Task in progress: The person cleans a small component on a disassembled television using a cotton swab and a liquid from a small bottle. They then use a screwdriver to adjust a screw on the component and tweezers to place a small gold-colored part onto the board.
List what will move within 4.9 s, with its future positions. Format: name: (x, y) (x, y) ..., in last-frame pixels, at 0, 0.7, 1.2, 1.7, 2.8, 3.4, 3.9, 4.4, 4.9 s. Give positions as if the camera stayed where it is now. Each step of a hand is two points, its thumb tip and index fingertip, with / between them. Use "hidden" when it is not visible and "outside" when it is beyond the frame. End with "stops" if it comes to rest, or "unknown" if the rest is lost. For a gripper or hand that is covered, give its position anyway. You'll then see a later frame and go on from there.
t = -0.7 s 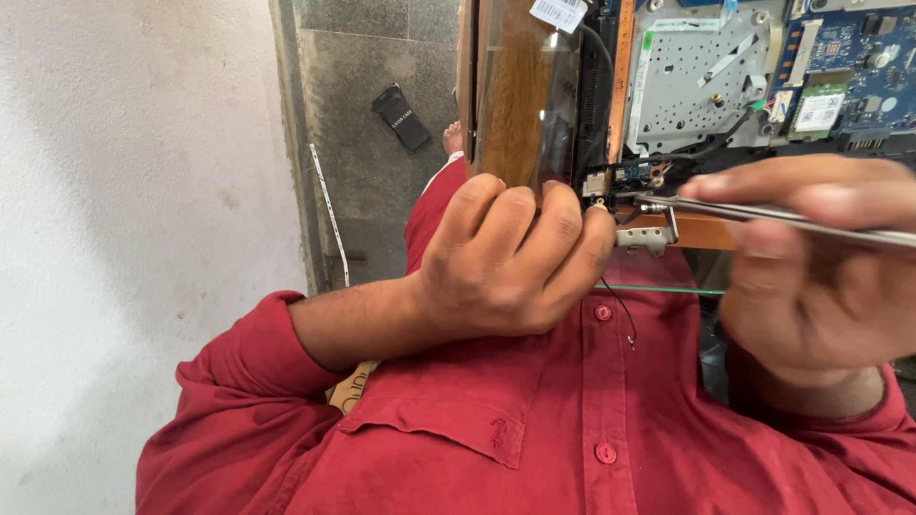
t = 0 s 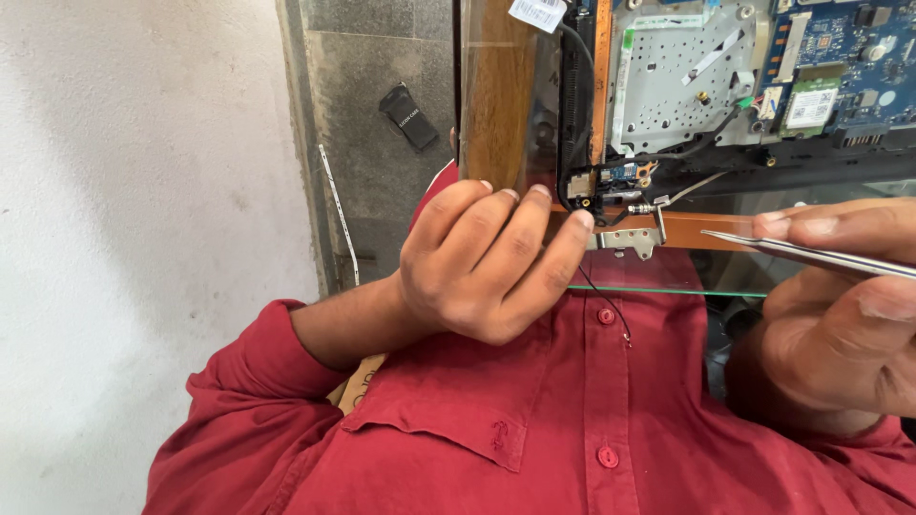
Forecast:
metal tweezers: (837, 259) (838, 278) (834, 289) (835, 297) (774, 279) (834, 326) (892, 347) (896, 327) (664, 335)
left hand: (556, 221)/(578, 205) (554, 220)/(566, 199) (550, 223)/(572, 201) (531, 227)/(555, 204) (504, 237)/(499, 223) (552, 259)/(555, 218) (585, 271)/(570, 207) (579, 301)/(552, 212) (666, 419)/(657, 334)
right hand: (863, 278)/(871, 254) (886, 311)/(875, 272) (881, 335)/(860, 284) (888, 351)/(849, 289) (835, 339)/(779, 259) (911, 350)/(864, 287) outside/(911, 318) (877, 331)/outside (638, 347)/(792, 283)

